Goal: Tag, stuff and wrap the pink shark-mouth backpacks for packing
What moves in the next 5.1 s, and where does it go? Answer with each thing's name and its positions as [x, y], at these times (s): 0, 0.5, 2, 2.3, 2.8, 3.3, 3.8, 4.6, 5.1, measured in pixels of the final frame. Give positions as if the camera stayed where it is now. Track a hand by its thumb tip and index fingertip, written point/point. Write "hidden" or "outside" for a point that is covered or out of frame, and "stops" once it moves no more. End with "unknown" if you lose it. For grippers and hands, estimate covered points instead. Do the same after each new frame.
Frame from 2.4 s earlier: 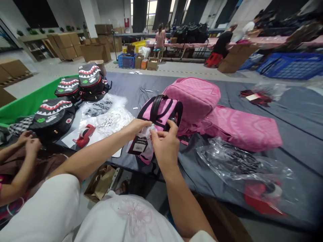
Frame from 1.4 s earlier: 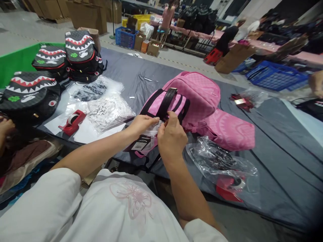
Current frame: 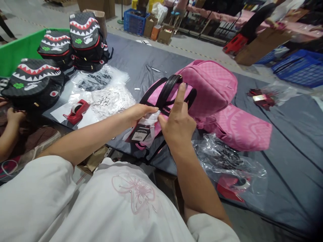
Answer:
right hand: [164, 113]/[177, 88] [162, 115]/[172, 92] [148, 108]/[156, 110] [146, 108]/[158, 110] [159, 115]/[167, 107] [156, 121]/[167, 108] [158, 114]/[164, 96] [157, 115]/[161, 100] [162, 119]/[165, 107]

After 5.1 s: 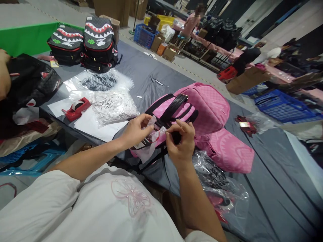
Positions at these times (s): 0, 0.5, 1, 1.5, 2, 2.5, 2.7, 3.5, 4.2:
dark hang tag with translucent white wrap: [145, 143] [147, 145] [149, 147] [150, 146] [149, 147] [151, 149] [147, 148] [148, 150] [141, 144]
left hand: [153, 126]/[154, 121] [153, 122]/[152, 115] [157, 134]/[152, 120] [150, 129]/[151, 120] [147, 131]/[154, 132] [155, 134]/[155, 135] [150, 130]/[150, 133] [155, 126]/[154, 127] [150, 121]/[148, 114]
right hand: [167, 133]/[174, 122] [166, 127]/[167, 121] [167, 131]/[170, 124] [166, 130]/[166, 121] [167, 129]/[165, 120] [168, 129]/[165, 119] [167, 128]/[163, 119] [165, 124]/[161, 113] [165, 132]/[159, 122]

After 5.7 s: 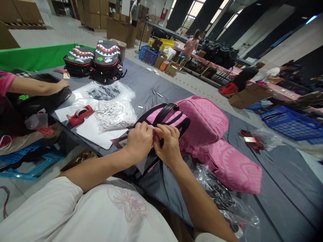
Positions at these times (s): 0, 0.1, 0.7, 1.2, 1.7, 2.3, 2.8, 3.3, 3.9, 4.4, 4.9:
dark hang tag with translucent white wrap: [132, 147] [132, 147] [141, 150] [143, 150] [146, 152] [140, 148] [140, 146] [141, 146] [141, 146] [141, 144] [143, 144]
left hand: [151, 135]/[149, 131] [151, 135]/[150, 131] [146, 126]/[147, 132] [158, 131]/[154, 134] [162, 134]/[153, 135] [158, 131]/[151, 134] [157, 130]/[149, 133] [157, 129]/[151, 132] [160, 127]/[152, 132] [158, 128]/[153, 130] [159, 129]/[156, 130]
right hand: [157, 135]/[155, 127] [159, 135]/[156, 127] [161, 139]/[157, 133] [163, 140]/[160, 134] [164, 140]/[164, 133] [152, 132]/[156, 138] [147, 130]/[162, 135] [156, 132]/[159, 134] [159, 132]/[158, 136] [154, 128]/[159, 134] [165, 129]/[164, 131]

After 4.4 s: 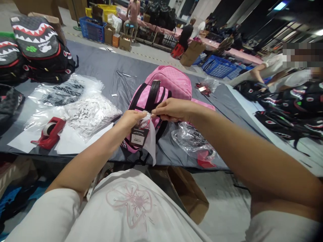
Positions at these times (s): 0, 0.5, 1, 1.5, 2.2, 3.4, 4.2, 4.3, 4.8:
dark hang tag with translucent white wrap: [141, 135] [144, 134] [139, 134] [139, 133] [140, 133] [139, 132] [137, 132] [136, 132] [134, 135]
right hand: [146, 115]/[154, 118] [158, 112]/[157, 114] [158, 114]/[150, 109] [157, 113]/[151, 110] [155, 117]/[156, 111] [158, 109]/[157, 115] [150, 114]/[147, 116] [150, 116]/[150, 113] [149, 116]/[147, 120]

